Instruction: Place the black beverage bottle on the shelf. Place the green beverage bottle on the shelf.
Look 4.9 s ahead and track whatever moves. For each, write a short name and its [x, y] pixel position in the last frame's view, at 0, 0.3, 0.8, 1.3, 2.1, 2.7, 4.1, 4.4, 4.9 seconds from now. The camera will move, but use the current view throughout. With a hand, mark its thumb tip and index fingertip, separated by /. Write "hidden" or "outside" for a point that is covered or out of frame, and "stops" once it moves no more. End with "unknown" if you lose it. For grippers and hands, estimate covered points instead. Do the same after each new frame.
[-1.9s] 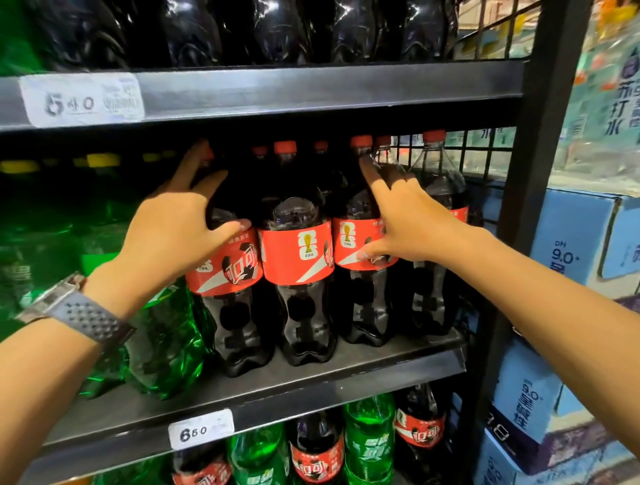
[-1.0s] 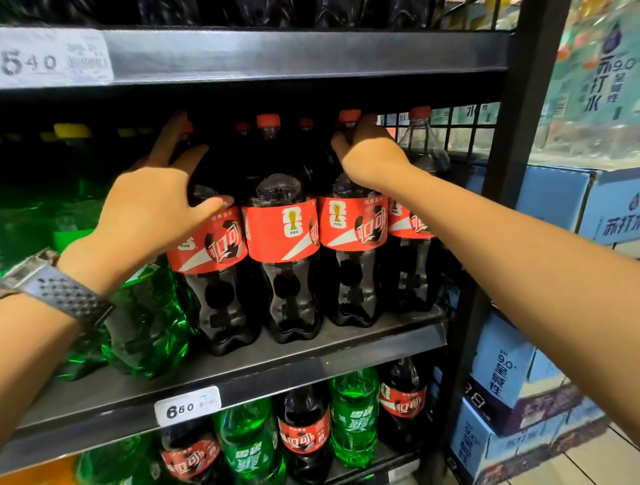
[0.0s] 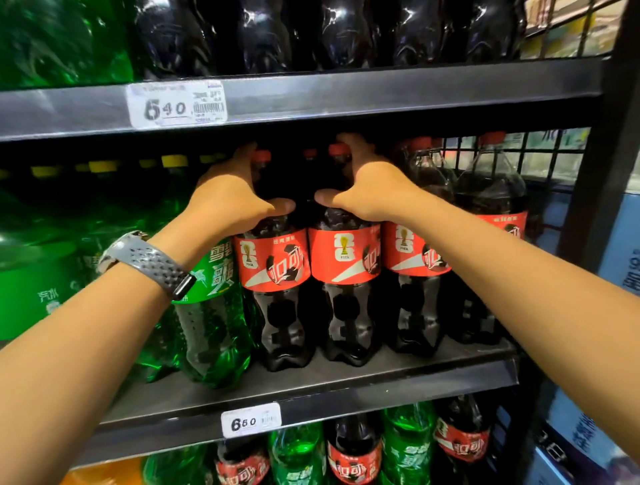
cola bottle with red label: [276, 268] [275, 266] [275, 266] [272, 267] [252, 269] stops
large green Sprite bottle: [208, 285] [208, 285] [208, 285] [208, 285] [183, 277] [180, 275] [190, 269] [183, 272] [113, 275]
large green Sprite bottle: hidden hidden hidden hidden [123, 281] [142, 276] [132, 274] [118, 275] [130, 274]
large green Sprite bottle: [30, 295] [30, 295] [30, 295] [30, 295] [30, 295] [30, 295] [30, 295] [30, 295] [8, 304]
left hand: [291, 205]/[258, 142] [298, 204]/[264, 144] [291, 215]/[270, 187] [289, 212]/[265, 184] [127, 197]/[90, 183] [147, 200]/[123, 182] [117, 170]/[102, 165] [102, 183]/[88, 169] [16, 340]/outside
right hand: [316, 195]/[341, 133] [324, 186]/[345, 131] [320, 193]/[346, 175] [316, 195]/[353, 189] [177, 216]/[199, 170] [158, 207]/[208, 173] [162, 190]/[215, 184] [158, 191]/[214, 170] [54, 196]/[133, 160]

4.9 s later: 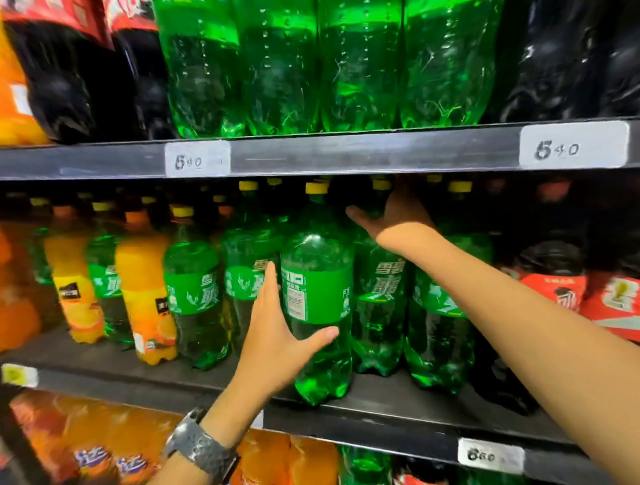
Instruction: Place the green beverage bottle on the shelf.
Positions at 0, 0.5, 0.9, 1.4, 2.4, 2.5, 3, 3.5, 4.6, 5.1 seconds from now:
large green Sprite bottle: [380, 282] [379, 286] [379, 284] [357, 305] [357, 305] [357, 305] [357, 305] [357, 305] [357, 305] hidden
left hand: [338, 329]/[270, 258] [332, 343]/[282, 291] [334, 356]/[285, 304] [337, 371]/[282, 336] [245, 330]/[214, 307] [257, 332]/[224, 308] [259, 336]/[228, 311] [218, 332]/[166, 313] [217, 342]/[182, 325] [208, 344]/[186, 321]
right hand: [345, 207]/[395, 179] [345, 223]/[397, 183] [352, 218]/[398, 180] [296, 225]/[330, 186] [253, 233]/[261, 215] [245, 227]/[253, 229] [228, 223]/[255, 204] [231, 218]/[257, 208] [238, 221]/[247, 208] [235, 220]/[266, 212]

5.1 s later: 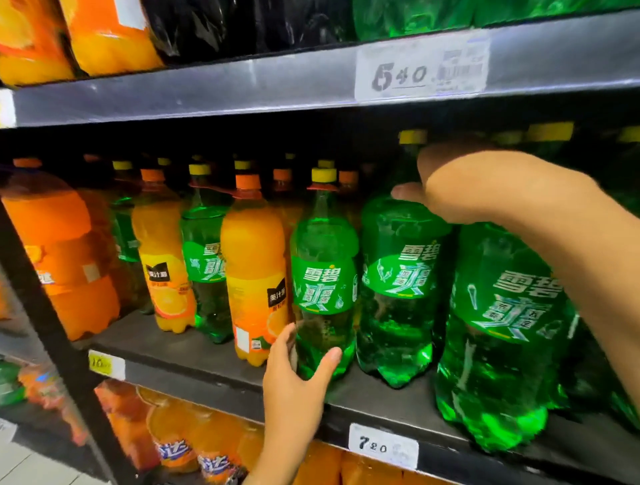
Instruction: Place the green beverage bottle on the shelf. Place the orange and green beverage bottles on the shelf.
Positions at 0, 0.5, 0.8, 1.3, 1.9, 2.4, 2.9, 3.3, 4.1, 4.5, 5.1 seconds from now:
large green Sprite bottle: [402, 268] [240, 221] stops
small green Sprite bottle: [324, 280] [262, 265] stops
orange juice bottle: [257, 275] [257, 275] [256, 270] [269, 276] [267, 276] [267, 275] [241, 275] [234, 292] stops
small green Sprite bottle: [207, 260] [207, 260] [208, 257] [219, 258] [203, 254] [191, 258] [169, 261] stops
orange juice bottle: [165, 255] [165, 255] [165, 255] [165, 255] [165, 255] [165, 255] [165, 255] [148, 257] [166, 257] stops
small green Sprite bottle: [127, 238] [127, 238] [127, 238] [127, 238] [127, 238] [127, 238] [127, 238] [131, 244] [137, 245] [120, 252] [109, 249]
left hand: [337, 351]/[297, 316] [151, 240]/[146, 220] [208, 191]/[181, 135] [214, 224]/[220, 155] [204, 222]/[208, 148] [217, 230]/[210, 149] [146, 168]/[146, 133] [123, 195]/[119, 174] [135, 207]/[134, 232] [120, 211]/[101, 213] [127, 210]/[94, 203]
right hand: [389, 186]/[424, 176] [216, 185]/[266, 166] [206, 215]/[245, 197] [213, 223]/[267, 196] [215, 227]/[265, 174] [220, 229]/[258, 163] [175, 193]/[217, 152] [104, 199]/[143, 182] [123, 214]/[171, 195] [116, 217]/[163, 193] [127, 215]/[170, 181]

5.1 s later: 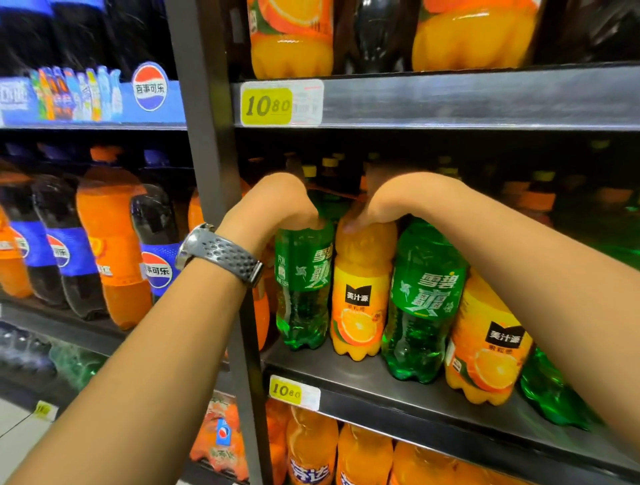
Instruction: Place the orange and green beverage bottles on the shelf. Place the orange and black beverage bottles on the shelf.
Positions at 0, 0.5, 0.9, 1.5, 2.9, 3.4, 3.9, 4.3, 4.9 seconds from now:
orange juice bottle: [362, 278] [361, 277] [361, 277] [359, 294] stops
small green Sprite bottle: [304, 265] [305, 264] [305, 266] [302, 284] stops
orange juice bottle: [291, 35] [291, 35] [291, 35] [291, 35] outside outside outside outside outside
cola bottle with red label: [374, 35] [374, 35] [374, 35] [374, 35] [374, 35] [374, 35] [374, 35] [374, 35] outside
orange juice bottle: [475, 32] [475, 32] [475, 32] [475, 32] outside outside outside outside outside
left hand: [328, 221]/[294, 212] [330, 233]/[297, 196] [318, 236]/[294, 219] [346, 106]/[345, 108] outside outside outside outside outside
right hand: [340, 229]/[364, 188] [339, 229]/[363, 183] [337, 228]/[365, 182] [394, 106]/[393, 135] outside unknown

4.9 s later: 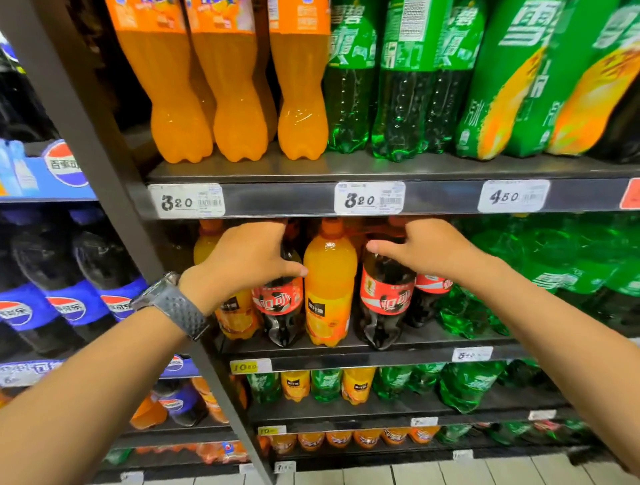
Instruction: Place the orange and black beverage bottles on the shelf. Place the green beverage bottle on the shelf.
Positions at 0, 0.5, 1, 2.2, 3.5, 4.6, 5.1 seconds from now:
cola bottle with red label: [278, 295] [277, 293] [282, 294] [277, 281] [277, 281] [277, 281] hidden
cola bottle with red label: [430, 287] [430, 287] [430, 287] [434, 274] [429, 277] [446, 276] [446, 276]
large green Sprite bottle: [475, 290] [475, 290] [475, 290] [504, 278] [503, 279] [504, 282] [499, 271]
large green Sprite bottle: hidden hidden [592, 274] [592, 274] [592, 274] [592, 274] [607, 273]
left hand: [310, 270]/[280, 248] [333, 278]/[317, 252] [352, 275]/[321, 254] [470, 242]/[427, 244] [466, 255]/[423, 244] [524, 250]/[487, 221] outside/[597, 224]
right hand: [367, 245]/[393, 233] [380, 268]/[408, 245] [374, 266]/[405, 251] [500, 254]/[510, 214] [490, 253]/[501, 224] [597, 237]/[591, 211] outside

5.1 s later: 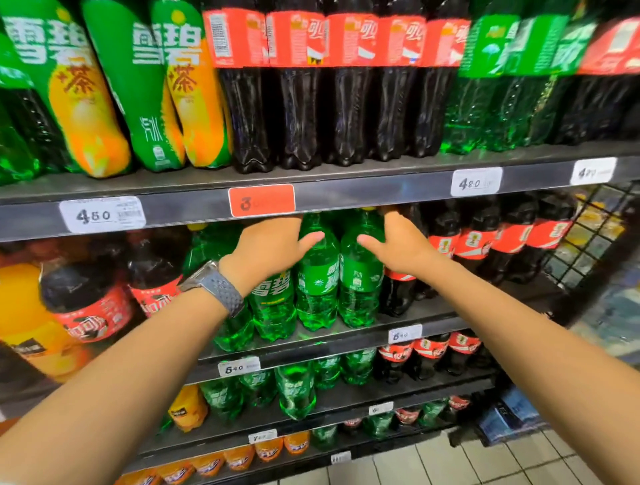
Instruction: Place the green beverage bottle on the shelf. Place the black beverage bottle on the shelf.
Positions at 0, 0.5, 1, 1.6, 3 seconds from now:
large green Sprite bottle: [318, 275] [317, 277] [319, 274] [323, 275] [340, 255]
large green Sprite bottle: [361, 270] [359, 271] [367, 269] [368, 271] [387, 278]
cola bottle with red label: [400, 272] [400, 272] [400, 272] [400, 272] [418, 260]
left hand: [322, 232]/[295, 230] [341, 241]/[309, 247] [331, 246]/[296, 255] [328, 229]/[307, 244] [436, 228]/[405, 235]
right hand: [361, 236]/[385, 234] [359, 241]/[381, 237] [355, 242]/[388, 237] [360, 229]/[379, 235] [442, 215]/[448, 215]

